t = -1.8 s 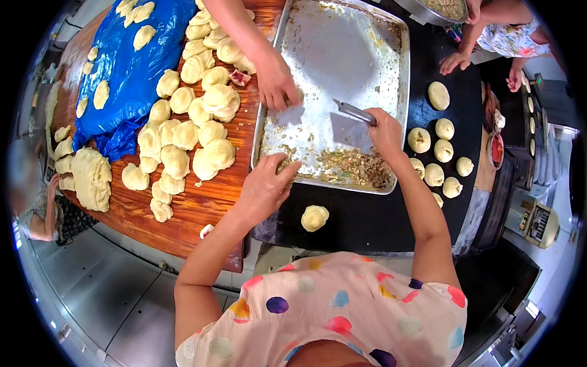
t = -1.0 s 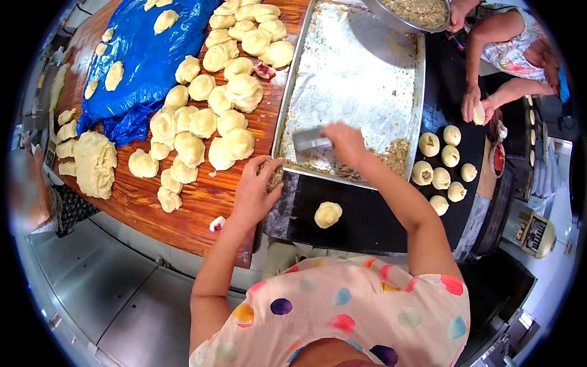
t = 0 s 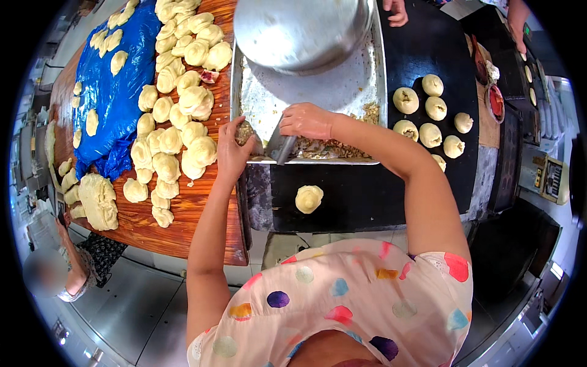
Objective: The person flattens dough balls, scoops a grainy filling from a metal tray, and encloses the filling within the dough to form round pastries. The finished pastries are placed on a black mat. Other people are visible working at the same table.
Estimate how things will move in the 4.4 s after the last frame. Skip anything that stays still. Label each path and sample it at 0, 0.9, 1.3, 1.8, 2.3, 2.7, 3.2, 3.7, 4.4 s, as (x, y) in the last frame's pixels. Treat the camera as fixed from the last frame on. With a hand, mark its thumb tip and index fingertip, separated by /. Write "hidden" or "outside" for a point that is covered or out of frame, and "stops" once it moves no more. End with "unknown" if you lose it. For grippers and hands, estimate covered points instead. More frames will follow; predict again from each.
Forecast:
metal dough scraper: (278, 139) (347, 98) (322, 135) (321, 138) (346, 118) (381, 56) outside (355, 129) (326, 145)
rectangular metal tray: (309, 83) (310, 85) (310, 94) (311, 95) (308, 82) (308, 82) (308, 82) (308, 97) (308, 96)
ball of brown filling: (244, 134) (258, 140) stops
loose grainy filling scraps: (339, 145) (339, 145) (338, 154) (344, 154) (346, 135) (381, 60) outside stops
left hand: (253, 139)/(244, 118) (302, 169)/(298, 156) (305, 170)/(300, 165) (320, 158)/(312, 154) (278, 107)/(270, 105) (295, 97)/(275, 87) (310, 151)/(301, 136) (330, 170)/(316, 159) (302, 165)/(301, 158)
right hand: (296, 132)/(289, 132) (360, 107)/(357, 94) (338, 146)/(334, 139) (338, 146)/(330, 145) (361, 128)/(354, 125) (396, 65)/(386, 62) (415, 11)/outside (373, 142)/(373, 134) (350, 132)/(345, 128)

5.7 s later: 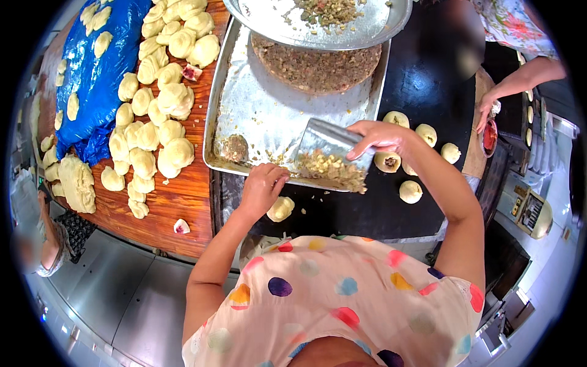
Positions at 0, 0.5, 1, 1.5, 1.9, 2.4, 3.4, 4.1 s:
metal dough scraper: (334, 151) (344, 118) (349, 160) (366, 217) (309, 190) (102, 248) (124, 267) (124, 267)
pale dough ball: (281, 208) (281, 208) (281, 208) (281, 208) (281, 208) (281, 208) (280, 205) (345, 222)
left hand: (285, 179)/(286, 173) (281, 177)/(284, 168) (342, 145)/(339, 144) (321, 102)/(320, 98) (318, 163)/(311, 132) (129, 213)/(129, 207) (273, 211)/(268, 197) (327, 219)/(328, 212)
right hand: (351, 159)/(339, 149) (379, 102)/(369, 94) (367, 113)/(371, 86) (383, 179)/(384, 150) (353, 151)/(362, 134) (179, 234)/(156, 224) (333, 206)/(335, 197) (346, 223)/(353, 216)

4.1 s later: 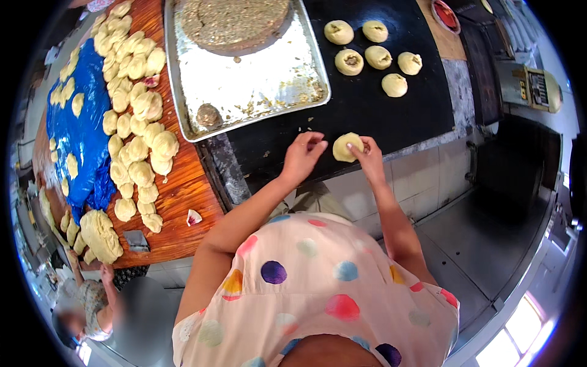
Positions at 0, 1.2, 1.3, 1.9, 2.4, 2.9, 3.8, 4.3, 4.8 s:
rectangular metal tray: (246, 60) (246, 62) (244, 62) (245, 58) (245, 59) (245, 59) (243, 58) (248, 57) (243, 48)
pale dough ball: (348, 147) (349, 142) (359, 141) (350, 137) (345, 138) (324, 112) (311, 122) (307, 119) (312, 119)
left hand: (323, 145)/(321, 140) (244, 118)/(253, 124) (243, 118)/(252, 123) (239, 116)/(251, 119) (240, 118)/(251, 120) (241, 118)/(253, 120) (244, 120)/(256, 122) (250, 115)/(257, 118) (291, 149)/(288, 127)
right hand: (349, 148)/(354, 139) (342, 109)/(361, 98) (334, 115)/(352, 100) (354, 133)/(374, 125) (348, 135)/(351, 129) (325, 106)/(331, 102) (321, 115)/(329, 105) (290, 124)/(303, 103) (297, 144)/(300, 119)

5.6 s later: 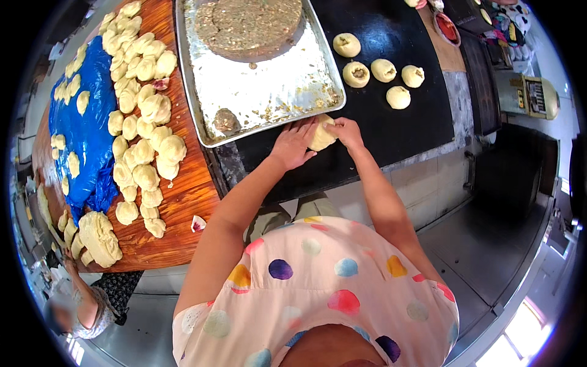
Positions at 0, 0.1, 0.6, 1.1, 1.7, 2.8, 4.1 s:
ball of brown filling: (226, 121) (226, 121) (226, 121) (227, 122) (272, 99) (293, 90) (283, 71)
pale dough ball: (319, 133) (318, 134) (256, 170) (215, 170) (282, 100) (295, 87) (286, 75)
left hand: (316, 152)/(314, 122) (313, 150)/(308, 124) (244, 161)/(253, 157) (187, 169)/(207, 152) (254, 86)/(268, 77) (272, 61)/(295, 73) (275, 63)/(290, 65)
right hand: (324, 127)/(330, 126) (324, 133)/(332, 131) (271, 152)/(268, 142) (228, 126)/(228, 104) (322, 76)/(299, 64) (302, 59)/(282, 65) (296, 57)/(288, 55)

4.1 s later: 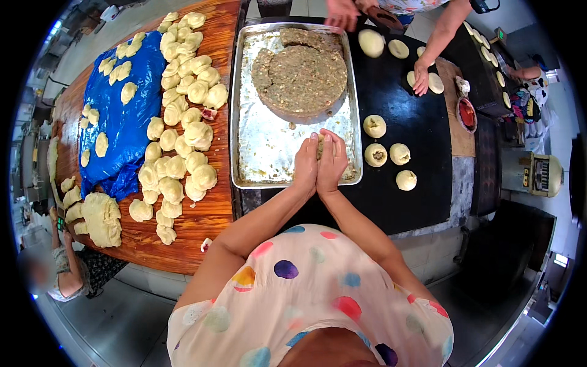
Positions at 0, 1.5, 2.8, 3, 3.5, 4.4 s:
ball of brown filling: (320, 148) (346, 182) (364, 186) (347, 180) hidden hidden
pale dough ball: (320, 148) (345, 184) (354, 192) (343, 184) (334, 180) (361, 183)
left hand: (314, 135)/(326, 138) (355, 178)/(356, 162) (312, 132)/(349, 134) (324, 138)/(360, 146) (325, 141)/(345, 145) (349, 150)/(364, 166)
right hand: (333, 137)/(327, 131) (323, 194)/(346, 155) (339, 180)/(348, 170) (331, 177)/(339, 172) (343, 167)/(341, 154) (363, 178)/(356, 172)

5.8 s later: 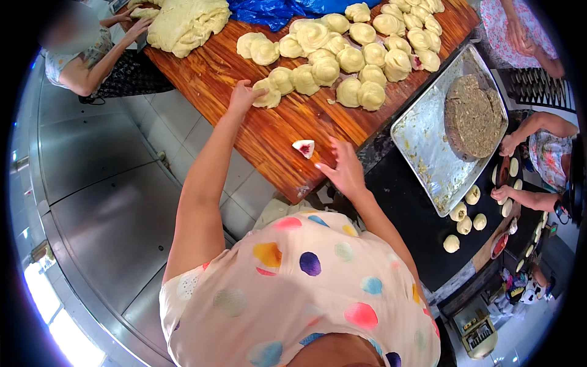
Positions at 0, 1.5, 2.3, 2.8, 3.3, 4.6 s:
pale dough ball: (266, 94) (268, 105) (253, 115) (358, 163) (399, 226) (405, 222)
white and red fruit piece: (304, 148) (254, 350) (293, 127) (294, 122) stops
left hand: (268, 90)/(255, 85) (268, 106)/(259, 105) (242, 113)/(248, 105) (359, 157)/(359, 155) (394, 207)/(391, 207) (381, 200)/(379, 197)
right hand: (323, 165)/(334, 142) outside (292, 131)/(296, 119) (371, 162)/(371, 150) (415, 222)/(423, 225) (409, 206)/(425, 213)

